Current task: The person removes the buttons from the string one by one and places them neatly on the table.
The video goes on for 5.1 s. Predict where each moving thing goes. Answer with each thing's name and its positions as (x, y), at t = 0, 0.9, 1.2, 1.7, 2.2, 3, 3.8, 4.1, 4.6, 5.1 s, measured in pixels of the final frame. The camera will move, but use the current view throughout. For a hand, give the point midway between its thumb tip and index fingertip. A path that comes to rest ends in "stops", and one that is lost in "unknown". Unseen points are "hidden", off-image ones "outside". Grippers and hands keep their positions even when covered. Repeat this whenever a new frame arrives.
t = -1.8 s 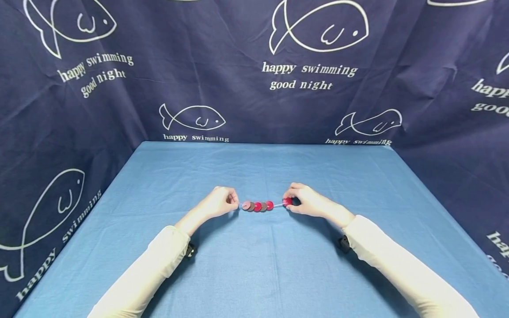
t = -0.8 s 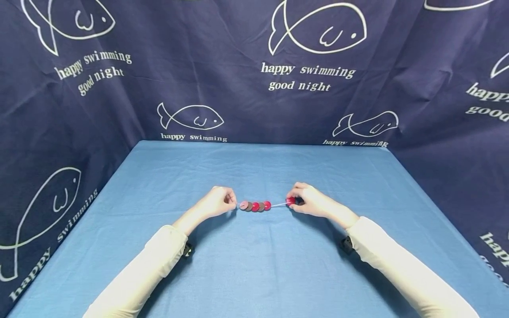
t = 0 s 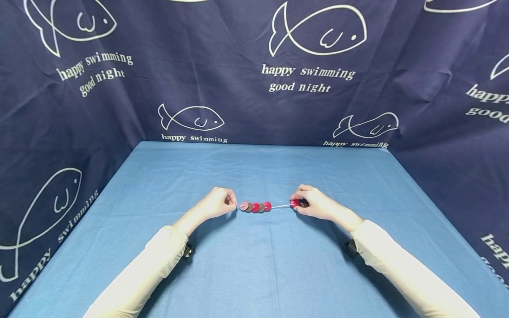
red button: (294, 203) (299, 202) (301, 203) (304, 204) (309, 205) (316, 204) (322, 204) stops
right hand: (298, 205) (302, 205) (304, 205) (308, 207) (313, 207) (321, 205) (327, 204) stops

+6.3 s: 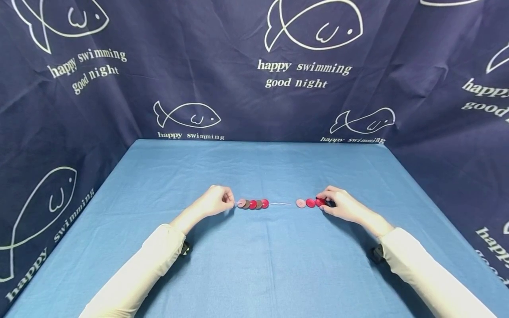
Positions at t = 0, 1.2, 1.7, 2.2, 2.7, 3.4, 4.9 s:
right hand: (325, 203) (325, 203) (324, 197) (315, 193) (303, 194) (286, 195) (269, 200)

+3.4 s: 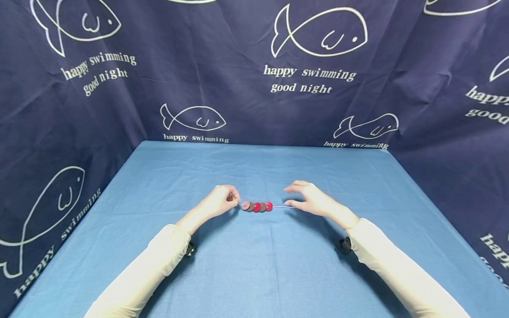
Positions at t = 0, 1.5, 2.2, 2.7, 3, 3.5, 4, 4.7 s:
right hand: (290, 198) (274, 202) (271, 207) stops

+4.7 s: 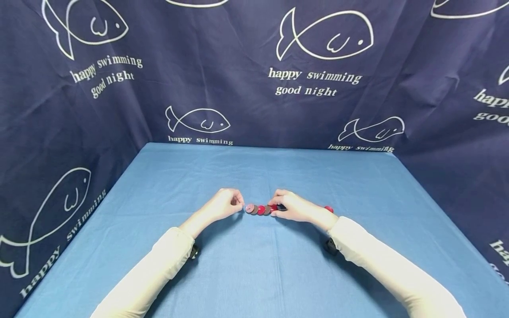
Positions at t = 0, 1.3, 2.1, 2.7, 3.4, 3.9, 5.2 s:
red button: (274, 208) (281, 207) (287, 207) (291, 206) (297, 205) (300, 204) (308, 205)
right hand: (275, 212) (283, 210) (289, 210) (294, 209) (299, 207) (303, 206) (311, 206)

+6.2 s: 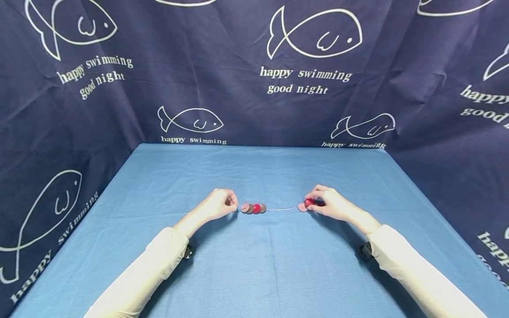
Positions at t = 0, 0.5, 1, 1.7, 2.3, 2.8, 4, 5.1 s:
red button: (309, 202) (313, 202) (316, 202) (321, 201) (326, 202) (331, 202) (337, 202) (332, 204)
right hand: (312, 203) (316, 203) (320, 202) (325, 202) (329, 203) (334, 201) (341, 202) (336, 204)

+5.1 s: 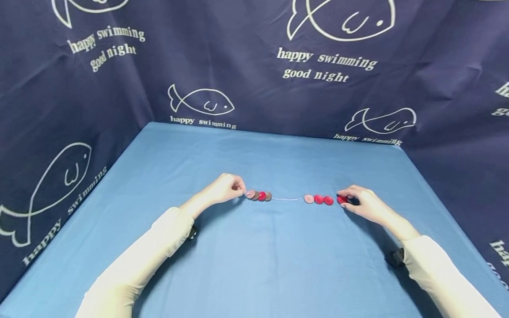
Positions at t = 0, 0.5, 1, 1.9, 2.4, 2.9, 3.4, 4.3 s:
right hand: (346, 200) (343, 199) (341, 197) (322, 188) (306, 188) (289, 191) (281, 192) (271, 197)

